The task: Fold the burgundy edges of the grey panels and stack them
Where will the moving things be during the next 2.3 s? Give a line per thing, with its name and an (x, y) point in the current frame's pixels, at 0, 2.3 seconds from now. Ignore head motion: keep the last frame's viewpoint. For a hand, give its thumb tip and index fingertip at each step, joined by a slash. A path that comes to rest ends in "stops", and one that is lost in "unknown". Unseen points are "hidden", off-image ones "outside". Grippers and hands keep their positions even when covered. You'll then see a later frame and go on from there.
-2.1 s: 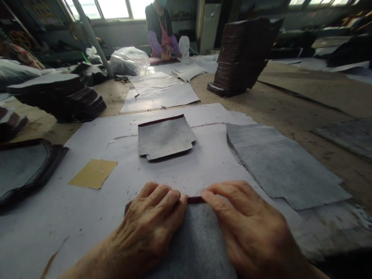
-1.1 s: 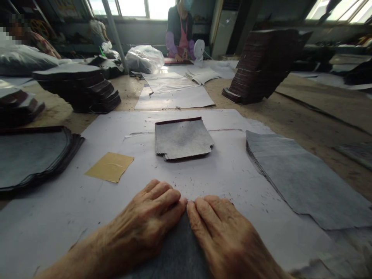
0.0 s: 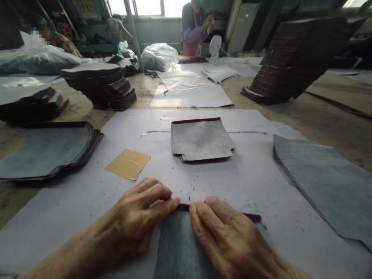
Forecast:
grey panel with burgundy edge: (187, 252) (253, 196)
left hand: (162, 208)/(185, 204) (168, 150)/(167, 170)
right hand: (208, 227)/(190, 219) (330, 138)/(307, 158)

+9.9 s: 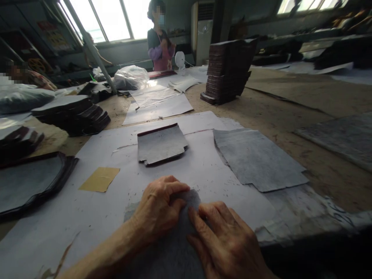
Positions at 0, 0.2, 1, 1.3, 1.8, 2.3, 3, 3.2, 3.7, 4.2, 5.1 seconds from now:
grey panel with burgundy edge: (171, 244) (174, 244) (181, 240) (182, 238) (183, 238) (178, 237) (173, 239) (167, 240) (157, 242) (149, 240) (137, 241)
left hand: (180, 200)/(192, 192) (182, 197)/(196, 195) (188, 203)/(199, 197) (190, 203)/(198, 199) (181, 201)/(193, 194) (163, 206)/(177, 200) (165, 206)/(177, 201) (164, 205)/(176, 203) (143, 210)/(159, 204) (145, 210)/(158, 206) (126, 214)/(143, 208)
right hand: (198, 229)/(189, 211) (198, 230)/(191, 214) (205, 223)/(196, 209) (208, 208)/(195, 193) (212, 215)/(197, 195) (212, 218)/(193, 200) (199, 201)/(185, 195) (185, 210)/(174, 203) (184, 213)/(170, 199) (167, 214)/(157, 205) (151, 216)/(144, 211)

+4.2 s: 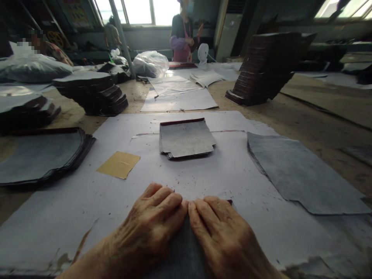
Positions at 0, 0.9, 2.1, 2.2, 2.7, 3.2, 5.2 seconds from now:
grey panel with burgundy edge: (184, 250) (170, 248) (167, 246) (169, 246) (172, 248) (169, 249) hidden
left hand: (179, 212)/(190, 209) (155, 212)/(174, 209) (145, 213)/(165, 205) (138, 205)/(158, 198) (140, 254)/(157, 235) (137, 251)/(156, 234) unknown
right hand: (206, 222)/(188, 208) (187, 221)/(173, 212) (172, 221)/(160, 215) (173, 221)/(161, 217) (175, 220)/(156, 204) (174, 219)/(153, 205) unknown

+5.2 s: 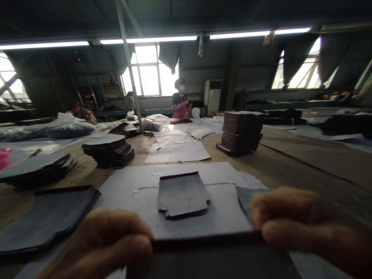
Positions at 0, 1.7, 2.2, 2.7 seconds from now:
grey panel with burgundy edge: (246, 200) (246, 200) (246, 200) (293, 228)

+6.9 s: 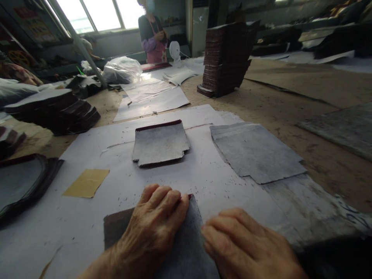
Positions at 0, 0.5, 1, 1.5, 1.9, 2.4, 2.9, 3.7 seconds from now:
grey panel with burgundy edge: (174, 250) (175, 246) (175, 244) (170, 241) (162, 242) (149, 246) (140, 249) (120, 253)
left hand: (179, 210)/(192, 199) (179, 210)/(190, 198) (154, 208)/(175, 197) (158, 211)/(172, 201) (147, 210)/(165, 203) (141, 211)/(157, 203) (128, 218)/(146, 208) (104, 222)/(124, 210)

